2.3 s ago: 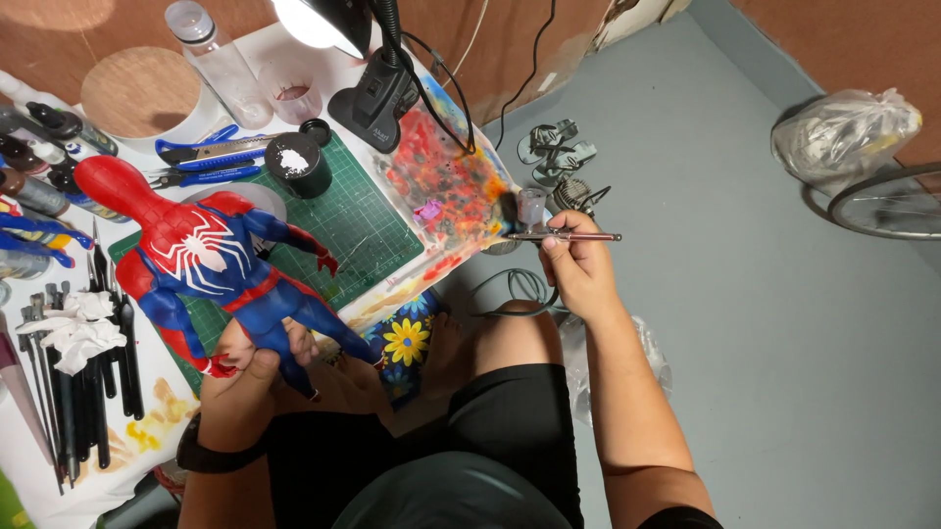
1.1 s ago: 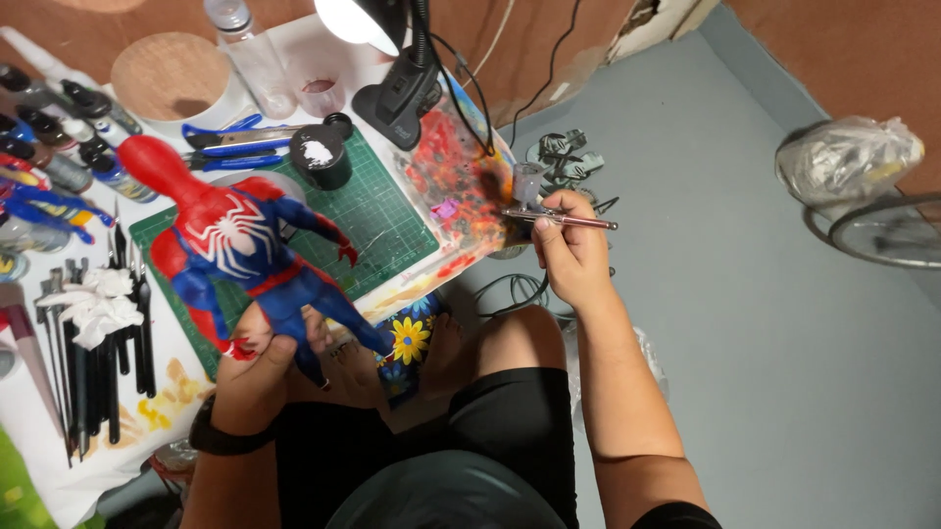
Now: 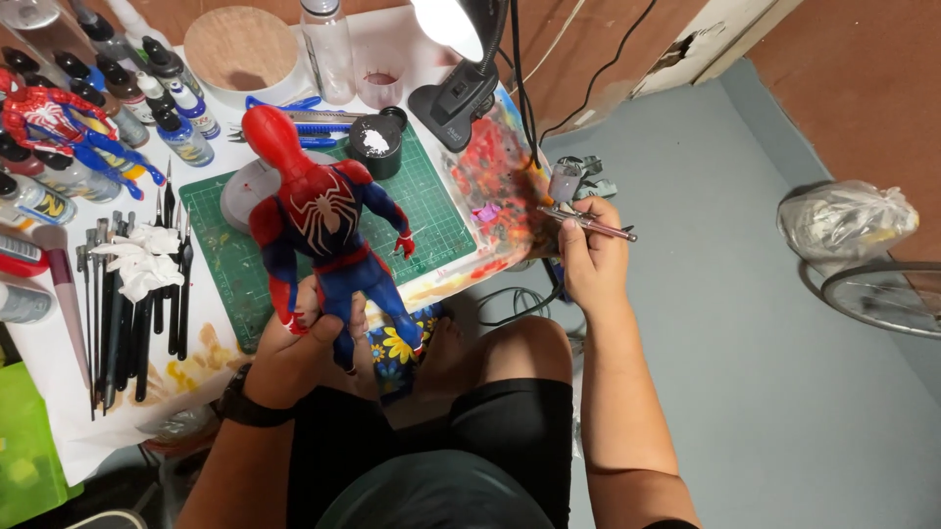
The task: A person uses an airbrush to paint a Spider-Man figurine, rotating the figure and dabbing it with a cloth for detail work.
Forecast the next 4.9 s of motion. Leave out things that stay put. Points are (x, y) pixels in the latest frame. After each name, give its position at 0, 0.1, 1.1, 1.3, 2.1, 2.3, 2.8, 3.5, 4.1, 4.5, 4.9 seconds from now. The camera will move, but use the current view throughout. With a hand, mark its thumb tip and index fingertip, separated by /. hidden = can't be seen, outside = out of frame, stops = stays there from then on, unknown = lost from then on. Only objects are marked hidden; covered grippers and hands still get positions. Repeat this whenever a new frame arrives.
large Spider-Man figurine: (325, 228) (322, 227) (307, 224) (302, 217) (307, 220) (307, 225) (250, 205) (84, 5) outside outside outside
airbrush with red handle: (579, 219) (592, 214) (654, 184) (650, 208) (615, 233) (612, 229) (632, 260) (647, 268) (645, 263) (640, 265) (641, 273)
left hand: (331, 319)/(345, 300) (337, 315)/(353, 299) (340, 313)/(360, 273) (341, 314)/(366, 281) (351, 320)/(372, 317) (329, 315)/(330, 293) (310, 308)/(314, 276) (186, 157)/(157, 128) (202, 150)/(201, 105) (273, 112)/(226, 84) (285, 87)/(242, 74)
right hand: (573, 221)/(573, 210) (584, 215)/(587, 202) (645, 190)/(642, 179) (642, 215)/(637, 204) (607, 237)/(607, 224) (599, 234)/(604, 212) (630, 258)/(641, 240) (645, 265)/(655, 250) (643, 265)/(655, 250) (638, 264)/(648, 250) (637, 269)/(645, 253)

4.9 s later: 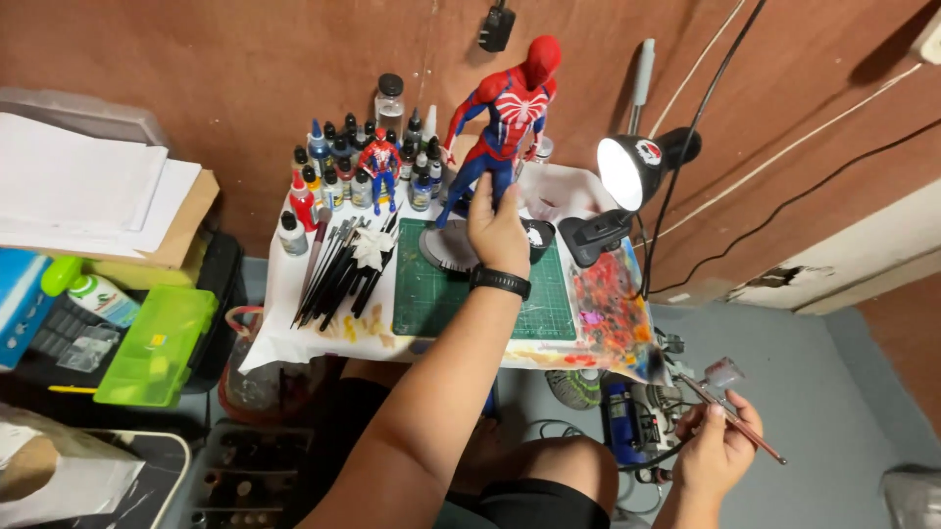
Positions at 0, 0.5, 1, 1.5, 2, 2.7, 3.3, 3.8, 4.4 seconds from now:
large Spider-Man figurine: (509, 126) (492, 134) (487, 144) (484, 147) (444, 130) (473, 134) (478, 141) (472, 145) (465, 141)
left hand: (513, 186)/(490, 172) (507, 193)/(483, 179) (501, 199)/(477, 187) (497, 201)/(473, 189) (486, 189)/(454, 173) (498, 197)/(472, 179) (506, 200)/(489, 179) (502, 204)/(488, 183) (494, 202)/(478, 181)

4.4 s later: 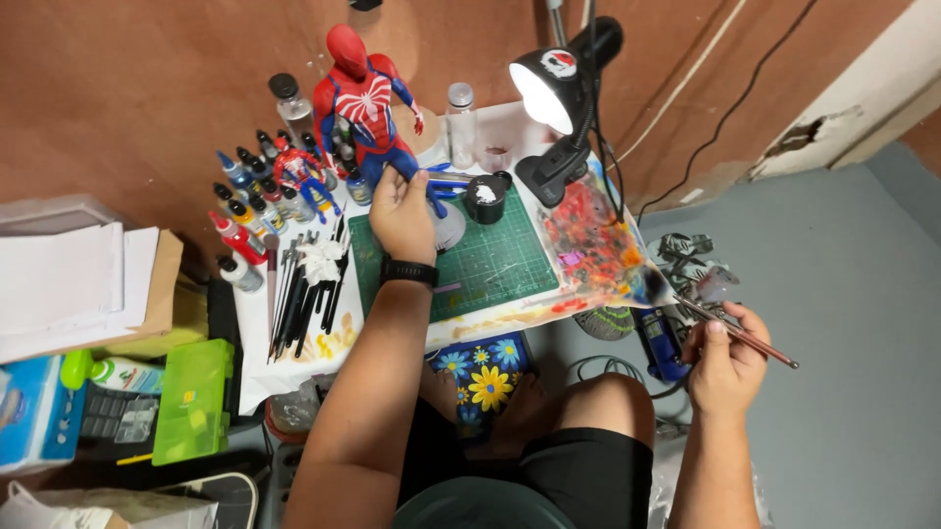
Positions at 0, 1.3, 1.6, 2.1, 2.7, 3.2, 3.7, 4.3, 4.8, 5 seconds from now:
large Spider-Man figurine: (369, 119) (391, 121) (386, 125) (376, 126) (392, 116) (389, 128) (384, 124) (379, 114) (391, 111) (396, 111)
airbrush with red handle: (728, 328) (708, 318) (706, 320) (707, 321) (706, 322) (698, 319) (698, 318) (714, 330) stops
left hand: (424, 172)/(401, 156) (434, 176)/(429, 170) (431, 174)/(410, 166) (426, 181)/(419, 184) (434, 174)/(410, 164) (433, 175)/(414, 166) (430, 174)/(407, 167) (433, 177)/(409, 158) stops
right hand: (717, 322)/(730, 305) (702, 316)/(712, 303) (698, 314)/(705, 301) (699, 319)/(710, 306) (698, 320)/(710, 308) (689, 313)/(698, 299) (690, 314)/(699, 301) (704, 328)/(714, 313) stops

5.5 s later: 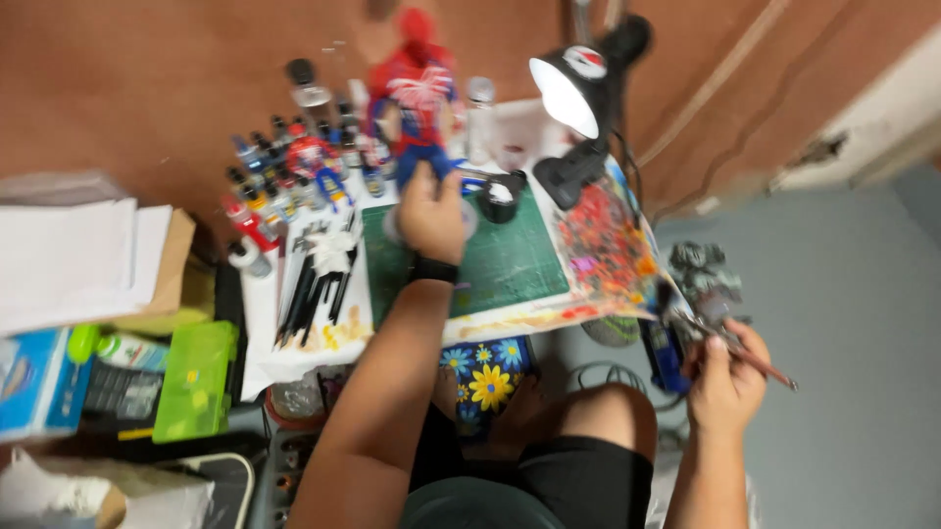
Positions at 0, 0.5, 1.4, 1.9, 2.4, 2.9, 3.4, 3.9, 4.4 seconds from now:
airbrush with red handle: (726, 341) (721, 339) (733, 332) (720, 329) (671, 312) (640, 292) (635, 293) (646, 298) (643, 298)
crumpled white tissue: (332, 250) (332, 250) (343, 258) (350, 264) (588, 273) (602, 272) stops
left hand: (455, 173)/(426, 161) (448, 172)/(428, 163) (341, 272)/(344, 228) (328, 257)/(341, 236) (585, 259)/(600, 252) (595, 262)/(602, 262) (594, 262)/(601, 269) (595, 289)/(600, 267) (594, 290)/(597, 266)
right hand: (719, 341)/(729, 324) (711, 331)/(721, 317) (726, 330)/(740, 314) (716, 329)/(727, 313) (665, 310)/(676, 293) (637, 291)/(642, 275) (632, 290)/(637, 275) (640, 297)/(645, 281) (635, 295)/(640, 286)

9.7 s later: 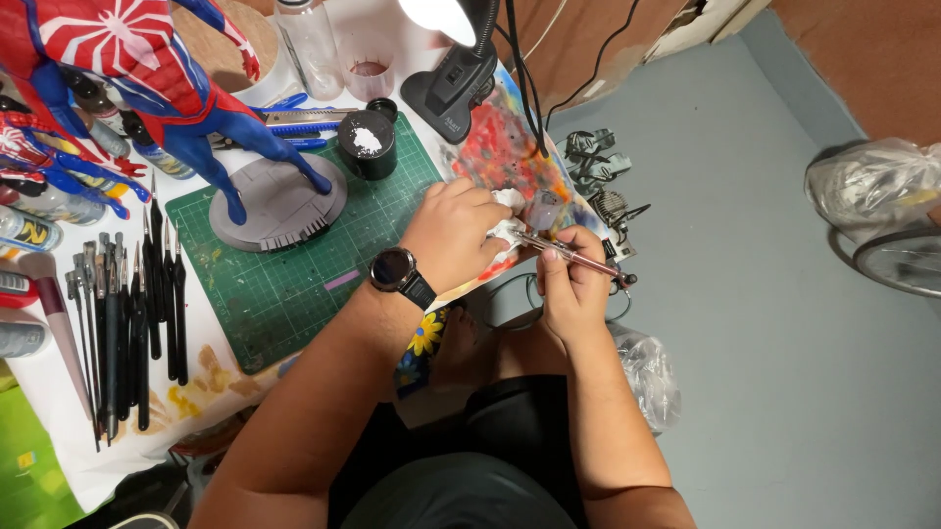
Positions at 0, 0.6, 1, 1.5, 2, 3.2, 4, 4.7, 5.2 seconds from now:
airbrush with red handle: (563, 253) (560, 252) (560, 252) (561, 252) (562, 253) (569, 247) (553, 242) stops
right hand: (553, 250)/(557, 235) (549, 251)/(554, 237) (549, 251)/(553, 238) (551, 252)/(554, 239) (551, 251)/(556, 238) (558, 243)/(564, 229) (545, 244)/(549, 231) (542, 243)/(546, 231) (538, 239)/(542, 225)

